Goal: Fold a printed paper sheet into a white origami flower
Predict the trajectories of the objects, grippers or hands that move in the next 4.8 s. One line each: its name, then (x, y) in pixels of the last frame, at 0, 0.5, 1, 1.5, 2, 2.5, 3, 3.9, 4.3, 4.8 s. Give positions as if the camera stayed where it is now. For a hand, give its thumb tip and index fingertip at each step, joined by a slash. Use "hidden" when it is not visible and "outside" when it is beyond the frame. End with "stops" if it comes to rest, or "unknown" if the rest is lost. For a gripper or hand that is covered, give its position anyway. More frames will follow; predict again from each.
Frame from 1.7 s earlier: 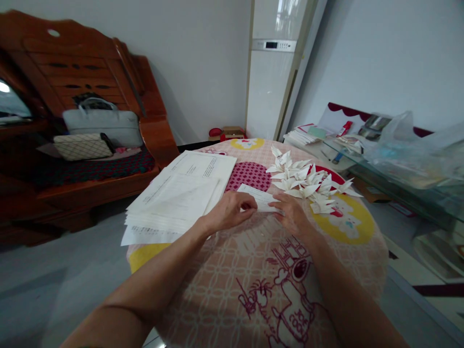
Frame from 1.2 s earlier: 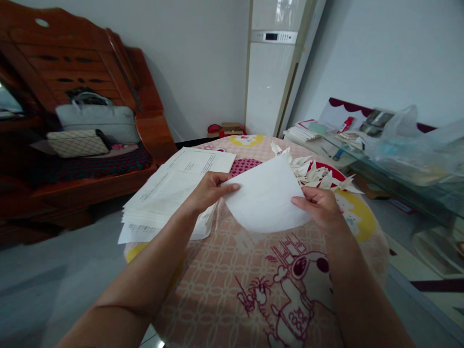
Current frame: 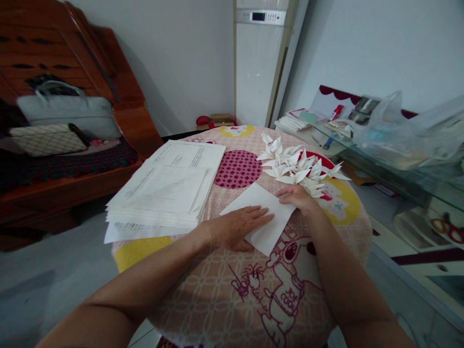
white printed paper sheet: (260, 216) (262, 210) (258, 204) (258, 198) stops
left hand: (251, 251)/(273, 218) (250, 231)/(263, 223) (247, 218)/(244, 222) (245, 205)/(246, 196) (239, 202)/(240, 187) (238, 202)/(240, 187) (237, 203)/(239, 187) (252, 218)/(269, 217) (253, 221)/(270, 216) (262, 231)/(273, 216)
right hand: (280, 202)/(276, 196) (279, 203)/(275, 197) (278, 219)/(271, 206) (275, 207)/(274, 207) (277, 204)/(270, 191) (276, 204)/(269, 196) (276, 204)/(270, 196) (292, 212)/(280, 196) (293, 210)/(280, 199) (283, 207)/(282, 203)

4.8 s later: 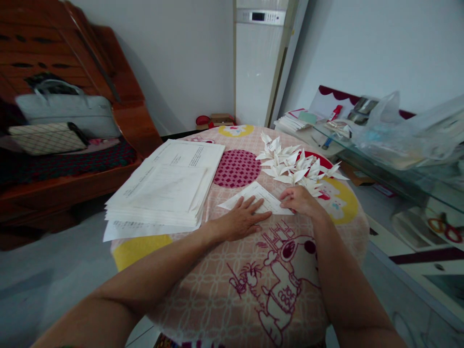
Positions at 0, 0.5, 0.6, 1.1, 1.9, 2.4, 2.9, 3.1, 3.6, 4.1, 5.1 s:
left hand: (261, 229)/(271, 215) (247, 204)/(245, 182) (243, 197)/(244, 175) (250, 213)/(261, 211) (246, 205)/(241, 209) (239, 201)/(238, 180) (236, 202)/(240, 189) stops
right hand: (281, 206)/(280, 202) (283, 205)/(282, 204) (284, 202)/(283, 201) (285, 202)/(280, 202) (283, 204)/(281, 210) (277, 199)/(275, 201) (276, 198)/(275, 201) (276, 198)/(275, 200) (276, 198)/(276, 200) (285, 201)/(279, 201) (272, 206)/(269, 205)

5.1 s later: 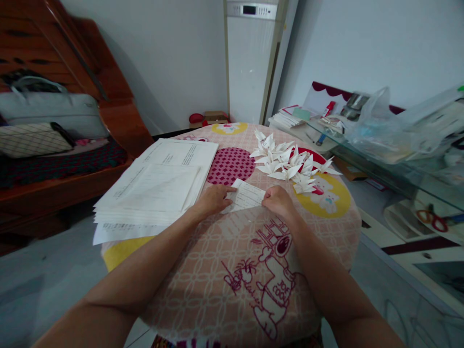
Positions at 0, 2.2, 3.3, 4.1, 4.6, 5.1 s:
white printed paper sheet: (246, 196) (245, 196) (245, 198) (249, 188) (250, 183) (242, 174)
right hand: (267, 203)/(264, 203) (206, 217)/(213, 215) (254, 191)/(254, 191) (261, 185)/(260, 188) (256, 184)/(257, 194) (261, 186)/(274, 163)

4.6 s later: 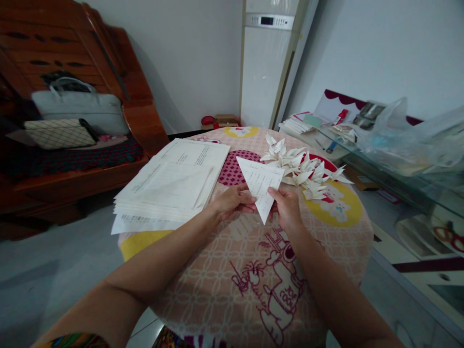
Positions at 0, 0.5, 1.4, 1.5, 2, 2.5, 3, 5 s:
white printed paper sheet: (261, 186) (254, 176) (255, 208) (255, 209) (254, 195) (259, 190) (262, 209) (259, 203)
left hand: (258, 200)/(259, 188) (241, 188)/(251, 174) (240, 173)/(236, 178) (240, 172)/(237, 177) (234, 168)/(231, 171) (260, 194)/(258, 190) (257, 188)/(265, 186) (264, 200)/(256, 191)
right hand: (268, 187)/(268, 197) (272, 189)/(286, 168) (275, 203)/(275, 209) (274, 203)/(274, 208) (266, 202)/(263, 201) (270, 193)/(270, 198) (286, 206)/(278, 202) unknown

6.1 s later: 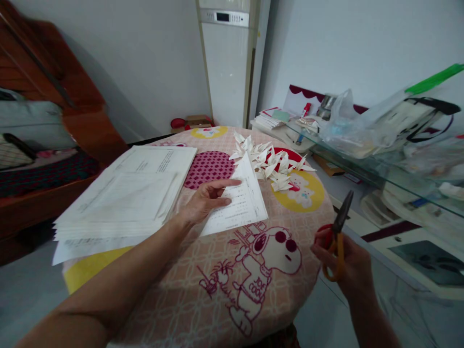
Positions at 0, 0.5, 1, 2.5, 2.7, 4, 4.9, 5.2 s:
white printed paper sheet: (239, 201) (228, 194) (231, 195) (231, 204) (232, 205) (237, 225) (238, 235) (239, 238)
scissors with red and yellow handles: (336, 235) (257, 252) (258, 246) (258, 248) (260, 248) (265, 249) (266, 243) (265, 238)
left hand: (234, 203)/(238, 183) (220, 198)/(227, 174) (223, 200)/(230, 178) (224, 210)/(237, 184) (224, 211)/(238, 184) (233, 226)/(251, 200) (234, 236)/(256, 209) (234, 237)/(256, 211)
right hand: (314, 245)/(320, 239) (258, 254)/(261, 256) (257, 251)/(263, 258) (254, 252)/(260, 259) (255, 251)/(260, 262) (259, 248)/(261, 261) (261, 238)/(260, 248) (262, 234)/(264, 249)

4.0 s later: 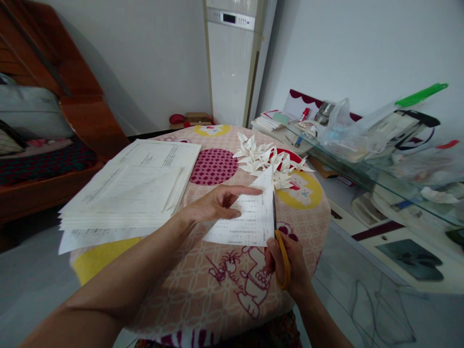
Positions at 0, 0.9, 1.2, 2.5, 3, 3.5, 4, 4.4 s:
white printed paper sheet: (248, 217) (250, 225) (250, 228) (231, 213) (231, 203) (229, 199) (225, 198) (224, 192)
scissors with red and yellow handles: (278, 235) (279, 229) (279, 224) (270, 211) (313, 189) (311, 184) (309, 188) (308, 190)
left hand: (244, 217)/(260, 194) (246, 225)/(265, 202) (246, 226)/(265, 204) (229, 212)/(245, 194) (228, 201)/(239, 183) (227, 198)/(238, 181) (222, 197)/(229, 178) (221, 192)/(224, 172)
right hand: (267, 237)/(267, 250) (269, 229)/(267, 239) (270, 225)/(271, 240) (268, 206)/(265, 228) (311, 192)/(319, 194) (309, 183)/(315, 186) (305, 189)/(310, 190) (239, 189)/(241, 194)

